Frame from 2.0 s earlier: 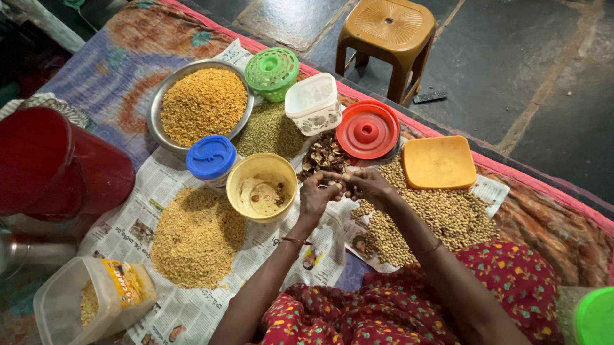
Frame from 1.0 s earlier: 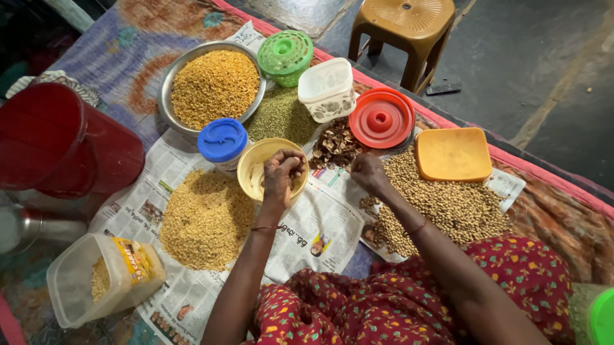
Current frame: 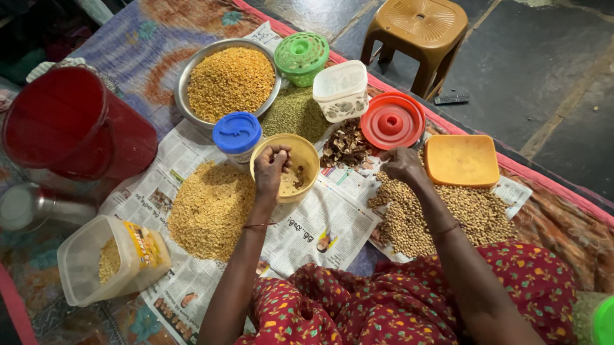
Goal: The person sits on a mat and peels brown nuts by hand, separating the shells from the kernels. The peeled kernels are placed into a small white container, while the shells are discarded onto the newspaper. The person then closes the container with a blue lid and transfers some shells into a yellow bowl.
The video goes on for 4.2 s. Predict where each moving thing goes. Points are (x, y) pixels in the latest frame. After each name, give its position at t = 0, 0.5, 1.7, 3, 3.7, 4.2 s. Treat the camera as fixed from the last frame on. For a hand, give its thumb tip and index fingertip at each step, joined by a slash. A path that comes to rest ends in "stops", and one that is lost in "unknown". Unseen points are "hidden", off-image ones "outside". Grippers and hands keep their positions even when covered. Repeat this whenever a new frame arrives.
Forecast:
yellow plastic bowl: (285, 168) (285, 168) (297, 170) (304, 176) stops
left hand: (284, 152)/(288, 150) (274, 158)/(280, 154) (271, 172)/(264, 152) (277, 175)/(274, 157) stops
right hand: (383, 166)/(382, 159) (387, 164)/(385, 163) (300, 169)/(303, 169) (301, 192)/(302, 190) (337, 186)/(341, 184) (311, 184)/(311, 185)

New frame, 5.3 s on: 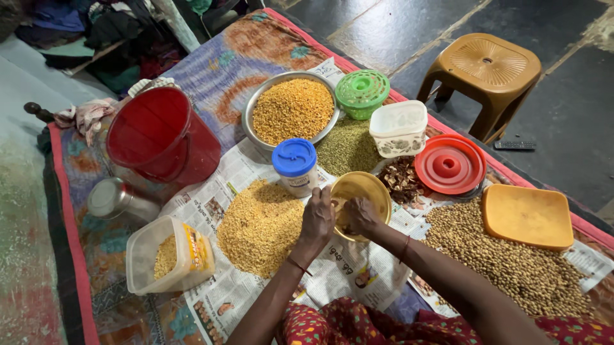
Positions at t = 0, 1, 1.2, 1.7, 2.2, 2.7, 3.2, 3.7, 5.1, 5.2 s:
red round lid: (449, 165) (449, 165) (449, 165) (449, 165) (449, 165) (449, 165) (447, 154) (465, 155) (567, 226) (567, 226)
yellow plastic bowl: (360, 205) (359, 205) (361, 206) (358, 205) (365, 206) (330, 194) stops
left hand: (331, 203)/(328, 183) (332, 199)/(332, 181) (331, 200)/(333, 182) (329, 200)/(331, 182) (336, 201)/(337, 182) (309, 188)/(307, 173) (384, 186)/(383, 168) (381, 188)/(377, 167) (390, 181)/(391, 178) (390, 180)/(391, 175)
right hand: (342, 223)/(344, 205) (381, 200)/(381, 198) (349, 195)/(349, 196) (353, 196)/(353, 195) (341, 209)/(339, 212) (423, 206)/(428, 205) (452, 187)/(448, 176) (460, 177)/(460, 175) (404, 181)/(400, 176) (404, 180)/(400, 176)

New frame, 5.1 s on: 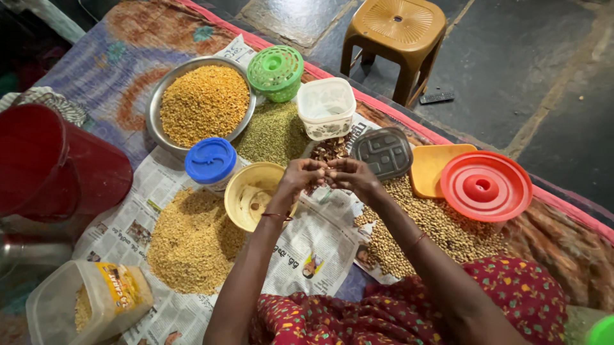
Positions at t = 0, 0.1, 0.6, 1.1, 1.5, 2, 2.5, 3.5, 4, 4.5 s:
left hand: (321, 172)/(323, 168) (321, 170)/(323, 165) (319, 172)/(320, 165) (275, 169)/(267, 161) (308, 175)/(300, 158) (323, 177)/(322, 180) (338, 190)/(330, 191) (324, 192)/(331, 193) (330, 191)/(326, 193) (335, 198)/(333, 193)
right hand: (334, 171)/(330, 165) (334, 170)/(330, 166) (333, 172)/(330, 167) (298, 160)/(296, 160) (310, 182)/(317, 176) (326, 184)/(328, 180) (341, 193)/(337, 188) (350, 185)/(340, 191) (338, 198)/(335, 195) (343, 194)/(340, 192)

